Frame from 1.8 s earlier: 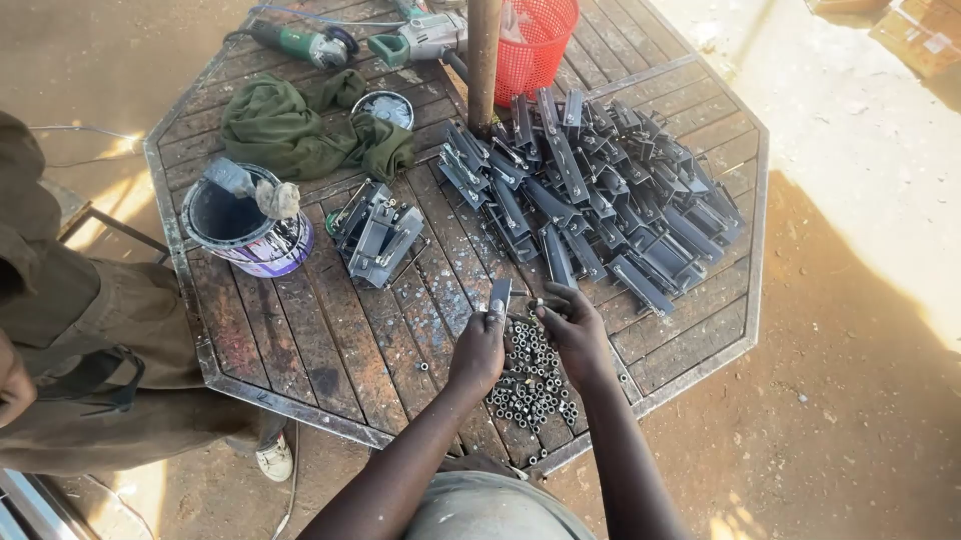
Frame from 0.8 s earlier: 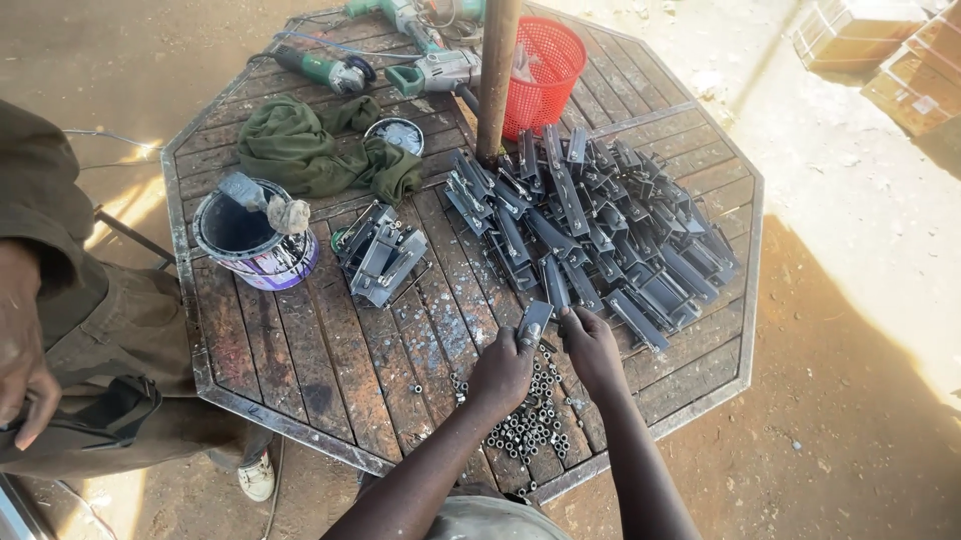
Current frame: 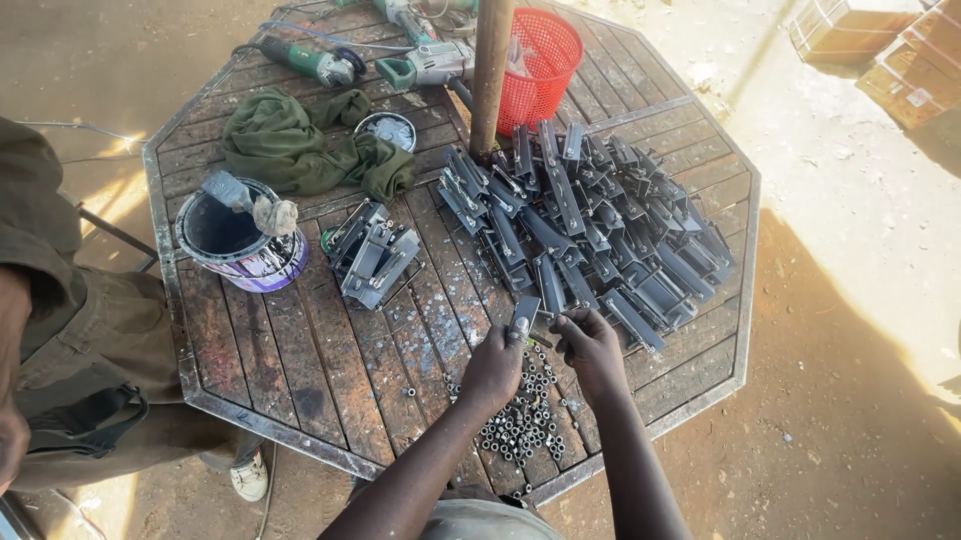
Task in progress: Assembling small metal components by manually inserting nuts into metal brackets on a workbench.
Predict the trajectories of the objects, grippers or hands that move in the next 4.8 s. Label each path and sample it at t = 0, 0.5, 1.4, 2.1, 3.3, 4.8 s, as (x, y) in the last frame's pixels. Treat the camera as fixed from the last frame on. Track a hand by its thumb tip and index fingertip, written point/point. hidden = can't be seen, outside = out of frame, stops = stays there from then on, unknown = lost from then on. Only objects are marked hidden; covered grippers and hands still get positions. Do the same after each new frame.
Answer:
small steel nut: (556, 318) (553, 315) hidden (549, 317) hidden (553, 345)
right hand: (558, 320)/(559, 318) (547, 319)/(558, 317) (560, 304)/(544, 324) (541, 322)/(547, 311) (546, 327)/(571, 313) (561, 346)/(553, 327)

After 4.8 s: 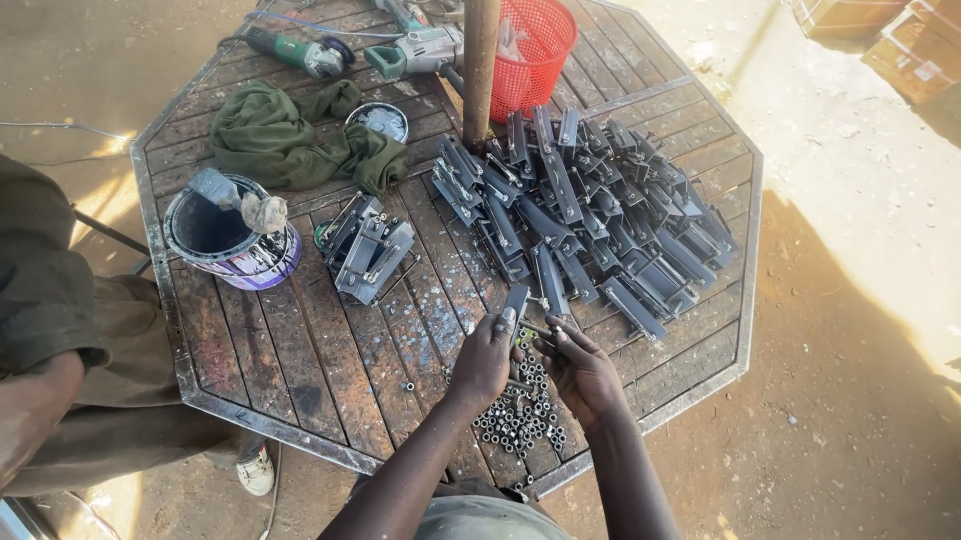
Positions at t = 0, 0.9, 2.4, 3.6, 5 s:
gray metal bracket with bolts: (512, 315) (509, 320) (351, 210) stops
gray metal bracket with bolts: (550, 280) (550, 280) (545, 258) (532, 282) (452, 309)
left hand: (503, 314)/(514, 331) (500, 307)/(518, 331) (394, 211)/(362, 184) (474, 324)/(472, 327) (449, 294)/(458, 307)
right hand: (559, 337)/(551, 317) (575, 316)/(545, 315) (546, 302)/(565, 298) (538, 322)/(550, 305) (523, 325)/(517, 310)

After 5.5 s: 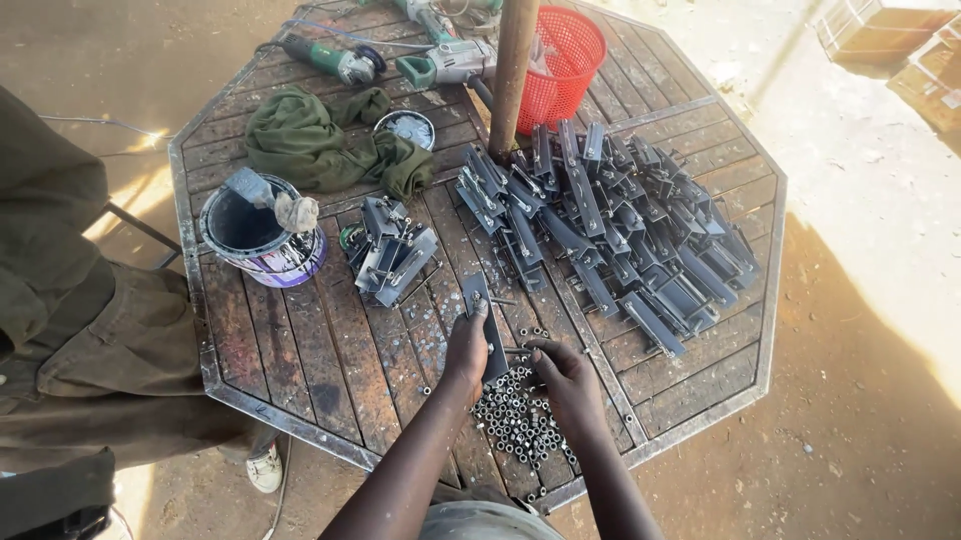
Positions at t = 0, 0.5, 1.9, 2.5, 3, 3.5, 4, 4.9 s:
gray metal bracket with bolts: (483, 326) (491, 339) (491, 337) (494, 329) (498, 330) (487, 296) (473, 296) (485, 314)
left hand: (479, 303)/(489, 324) (507, 331)/(483, 328) (515, 328)/(492, 321) (515, 315)/(494, 312) (521, 313)/(501, 309) (505, 271)/(487, 279) (483, 272)/(466, 281) (474, 287)/(497, 298)
right hand: (534, 356)/(524, 347) (536, 375)/(534, 377) (513, 394)/(518, 381) (525, 386)/(524, 371) (557, 354)/(542, 396) (535, 401)/(545, 381) (538, 416)/(534, 397) (556, 344)/(545, 338)

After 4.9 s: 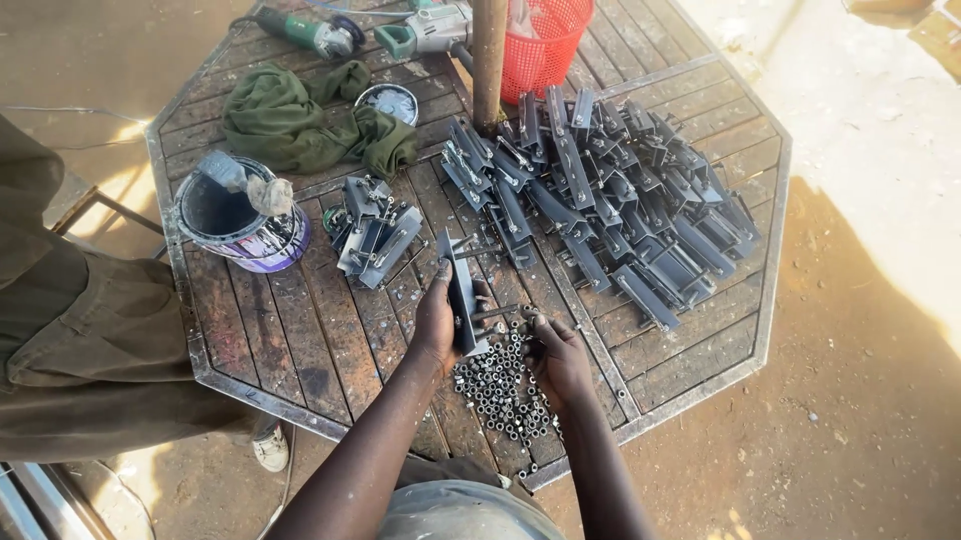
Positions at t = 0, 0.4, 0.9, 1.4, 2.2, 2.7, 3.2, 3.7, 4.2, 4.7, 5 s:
gray metal bracket with bolts: (461, 294) (457, 302) (454, 305) (456, 306) (457, 310) (456, 312) stops
small steel nut: (527, 312) (517, 321) (513, 326) (511, 332) (513, 340) (509, 341) stops
left hand: (449, 266)/(474, 276) (447, 272)/(467, 285) (444, 276)/(460, 291) (449, 278)/(465, 293) (452, 284)/(465, 302) (450, 283)/(462, 300) (446, 284)/(459, 299) stops
right hand: (538, 322)/(527, 316) (525, 316)/(525, 320) (514, 338)/(515, 317) (520, 336)/(517, 320) (518, 341)/(508, 334) (514, 334)/(503, 334) (510, 342)/(501, 341) (505, 347)/(497, 340) (508, 334)/(499, 342) (501, 346)/(498, 329) (506, 337)/(499, 347)

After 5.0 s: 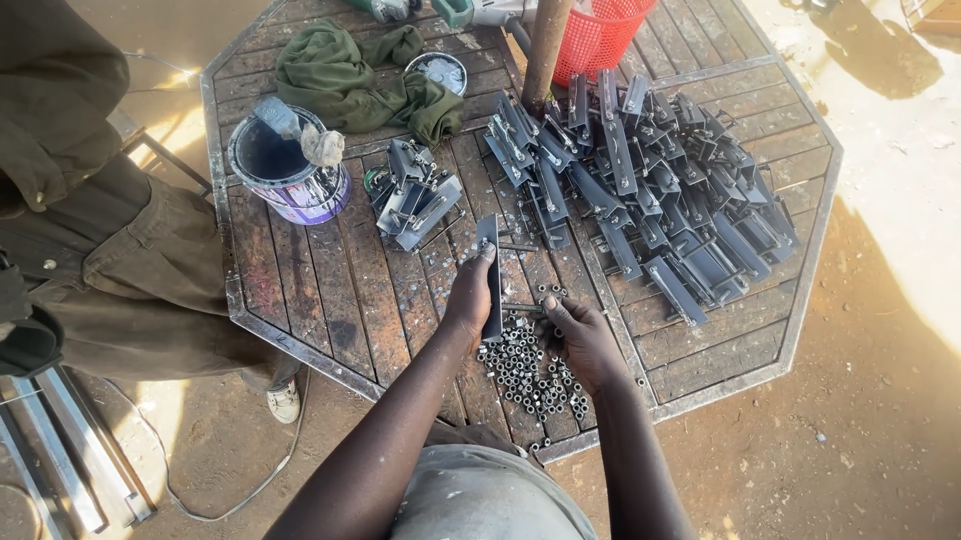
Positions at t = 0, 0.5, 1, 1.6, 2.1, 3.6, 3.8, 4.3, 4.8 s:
gray metal bracket with bolts: (490, 278) (486, 278) (491, 281) (510, 295) (514, 303) (519, 303) (526, 302) (517, 297) (487, 289)
small steel nut: (544, 307) (540, 305) (547, 311) (546, 333) (543, 347) (546, 349) (552, 353) (541, 346) (521, 324)
small steel nut: hidden hidden hidden hidden (572, 289) (569, 292) (576, 293) (565, 287) (531, 272)
left hand: (487, 250)/(499, 268) (483, 246)/(497, 265) (489, 253)/(505, 271) (515, 262)/(531, 284) (527, 268)/(524, 275) (510, 274)/(524, 289) (528, 271)/(525, 284) (510, 270)/(522, 288) (498, 251)/(495, 268)
right hand: (546, 303)/(537, 313) (536, 308)/(532, 298) (564, 294)/(544, 322) (572, 320)/(584, 300) (592, 284)/(575, 279) (569, 293)/(570, 292) (589, 282)/(572, 284) (572, 273)/(559, 305) (512, 352)/(510, 338)

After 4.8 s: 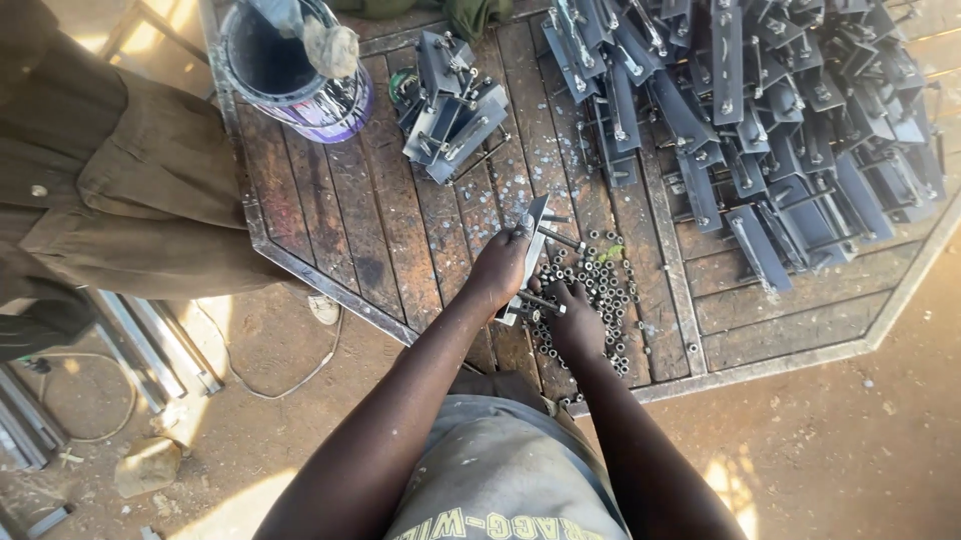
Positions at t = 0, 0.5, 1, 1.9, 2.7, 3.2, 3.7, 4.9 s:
gray metal bracket with bolts: (526, 260) (544, 264) (561, 261) (566, 277) (559, 257) (453, 249) (402, 172) (402, 172)
small steel nut: (581, 246) (601, 264) (605, 284) hidden hidden hidden hidden hidden
left hand: (543, 222)/(537, 232) (543, 242)/(544, 251) (558, 259)/(557, 272) (568, 283)/(558, 290) (552, 265)/(554, 278) (445, 227)/(459, 234) (399, 211)/(404, 217) (514, 253)/(512, 263)
right hand: (548, 315)/(548, 298) (609, 249)/(602, 245) (600, 277)/(609, 280) (613, 288)/(608, 290) (574, 290)/(608, 259) (557, 294)/(561, 279) (598, 228)/(607, 225) (613, 129)/(643, 137)

